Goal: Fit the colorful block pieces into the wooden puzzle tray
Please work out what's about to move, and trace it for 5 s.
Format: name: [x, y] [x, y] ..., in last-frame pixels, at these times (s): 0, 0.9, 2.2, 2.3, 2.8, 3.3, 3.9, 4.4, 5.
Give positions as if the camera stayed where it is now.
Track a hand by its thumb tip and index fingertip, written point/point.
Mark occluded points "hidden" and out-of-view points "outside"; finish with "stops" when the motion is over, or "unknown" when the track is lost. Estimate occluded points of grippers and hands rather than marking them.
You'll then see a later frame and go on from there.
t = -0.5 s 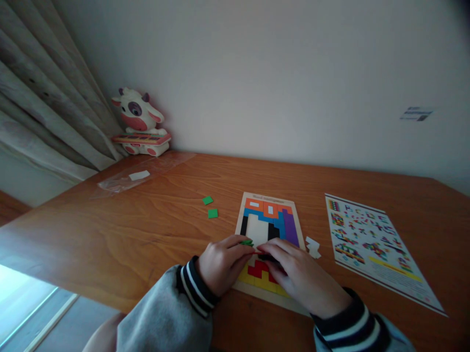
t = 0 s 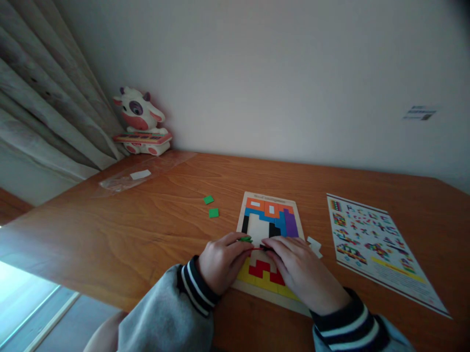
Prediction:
green square block: [246, 240] [249, 239] [251, 242] [250, 241] [250, 242] [242, 237] [227, 228] [228, 230] [231, 220]
red zigzag block: [253, 249] [254, 249] [256, 252] [255, 251] [255, 252] [245, 247] [231, 236] [231, 238] [233, 228]
black bar block: [267, 248] [322, 242] [326, 250] stops
black bar block: [272, 230] [272, 230] [271, 234] [268, 237] [263, 236] [261, 234] [259, 231] [271, 219] [316, 226]
black bar block: [278, 233] [278, 233] [278, 242] [276, 243] [272, 238] hidden hidden hidden [321, 239]
left hand: [248, 249]/[255, 248] [247, 249]/[258, 247] [250, 251]/[258, 251] [250, 251]/[258, 251] [249, 252]/[258, 252] [241, 246]/[251, 246] [228, 237]/[237, 236] [229, 238]/[237, 238] [229, 233]/[238, 225]
right hand: [273, 252]/[261, 245] [315, 238]/[308, 233] [276, 253]/[271, 237] [276, 254]/[269, 239] [265, 236]/[279, 240] [263, 234]/[270, 234] [262, 233]/[270, 235] [273, 221]/[277, 226] [315, 221]/[313, 223]

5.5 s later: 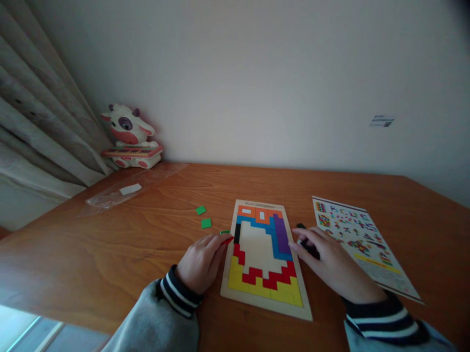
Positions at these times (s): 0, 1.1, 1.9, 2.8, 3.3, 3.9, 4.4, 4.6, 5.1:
green square block: [225, 232] [209, 206] stops
green square block: hidden [203, 240] [215, 243] [223, 247] [225, 248] [246, 267] [256, 267] [253, 266] [246, 260]
green square block: hidden hidden hidden hidden hidden [234, 270] [247, 269] [242, 267] [235, 260]
red zigzag block: [227, 241] [218, 237] [221, 239] stops
red zigzag block: [252, 276] [252, 276] [252, 276] [252, 276] [252, 276] [252, 276] [252, 276] [252, 276] [253, 303]
left hand: [225, 246]/[233, 238] [214, 239]/[212, 233] [212, 252]/[230, 246] [222, 254]/[241, 254] [225, 253]/[234, 239] [250, 276]/[246, 258] [251, 277]/[257, 262] [250, 272]/[253, 260] [242, 262]/[244, 256]
right hand: [296, 242]/[293, 233] [290, 305]/[286, 248] [238, 312]/[230, 266] [256, 295]/[252, 265] [256, 294]/[253, 277] [253, 282]/[247, 264] [261, 271]/[259, 270] [261, 271]/[258, 268] [253, 319]/[254, 298]

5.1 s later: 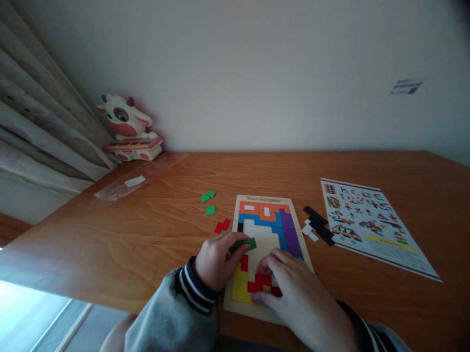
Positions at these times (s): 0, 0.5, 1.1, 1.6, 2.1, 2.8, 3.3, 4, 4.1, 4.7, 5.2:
green square block: [250, 243] [252, 246] [252, 258] [248, 257] [257, 278] [254, 286] stops
green square block: [239, 244] [240, 247] [238, 259] [237, 256] [244, 249] [247, 248] [255, 259] [254, 267] stops
red zigzag block: [258, 284] [278, 268] [323, 262] [327, 264] [327, 264] [327, 264] [327, 264] hidden hidden hidden hidden
left hand: [247, 246]/[249, 240] [248, 248]/[252, 242] [252, 266]/[255, 257] [249, 262]/[253, 254] [240, 250]/[249, 245] [244, 253]/[251, 245] [236, 243]/[243, 240] [213, 229]/[222, 219] [216, 231]/[223, 220] [215, 205]/[213, 191] [209, 200]/[209, 196]
right hand: [260, 297]/[260, 279] [270, 270]/[270, 265] [322, 258]/[320, 256] [254, 265]/[251, 254] [256, 275]/[254, 271] [253, 265]/[251, 255] [255, 258]/[253, 256] [270, 248]/[267, 250] [275, 244]/[272, 246] [283, 236]/[280, 237] [286, 231]/[284, 232]

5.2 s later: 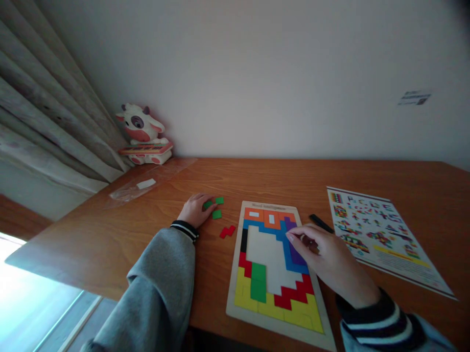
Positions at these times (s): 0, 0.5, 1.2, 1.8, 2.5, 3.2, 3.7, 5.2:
green square block: [208, 205] [215, 206] [254, 255] stops
green square block: [217, 214] [217, 214] [217, 214] [218, 215] [254, 241] stops
green square block: [219, 200] [219, 200] [219, 200] [219, 200] [219, 200] [221, 201] [248, 222] [255, 230]
left hand: [216, 205]/[215, 200] [222, 211]/[219, 202] [258, 265]/[261, 257] [226, 218]/[226, 208] [260, 247]/[259, 238] [229, 204]/[229, 196] [247, 220]/[245, 211] [262, 283]/[270, 273]
right hand: [291, 237]/[289, 239] [289, 237]/[287, 240] [288, 237]/[286, 239] [293, 237]/[289, 239] [291, 237]/[289, 240] [293, 238]/[291, 241] [296, 237]/[293, 240] [319, 232]/[315, 233]

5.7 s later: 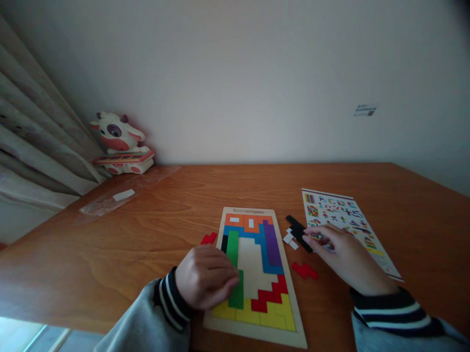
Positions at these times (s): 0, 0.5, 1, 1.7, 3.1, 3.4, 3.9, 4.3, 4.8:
red zigzag block: [209, 239] [209, 239] [209, 239] hidden [208, 245] [208, 246] [238, 275] [207, 240] [209, 241]
left hand: [233, 279]/[242, 274] [205, 246]/[218, 238] [205, 248]/[216, 245] [205, 247]/[216, 241] [207, 248]/[214, 237] [209, 247]/[215, 245] [234, 274]/[240, 271] [205, 239]/[208, 235] [206, 240]/[208, 236]
right hand: [307, 237]/[305, 235] [301, 242]/[291, 228] [301, 241]/[291, 232] [310, 249]/[304, 244] [302, 266]/[303, 264] [302, 266]/[303, 263] [284, 265]/[282, 264] [310, 266]/[314, 267] [309, 261]/[311, 263]

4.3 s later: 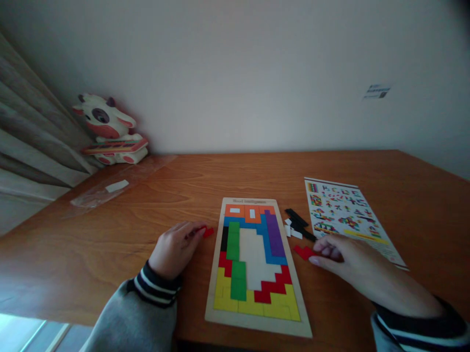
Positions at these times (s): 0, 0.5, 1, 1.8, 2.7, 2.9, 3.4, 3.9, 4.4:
red zigzag block: [305, 253] [306, 253] [306, 251] [287, 230] [250, 233] [251, 229] [258, 223] [247, 240] [247, 238]
right hand: [313, 256]/[316, 257] [311, 251]/[313, 253] [303, 253]/[304, 249] [290, 231]/[287, 226] [253, 232]/[249, 233] [254, 233]/[249, 227] [262, 229]/[258, 226] [254, 244]/[245, 243] [253, 239]/[244, 237]

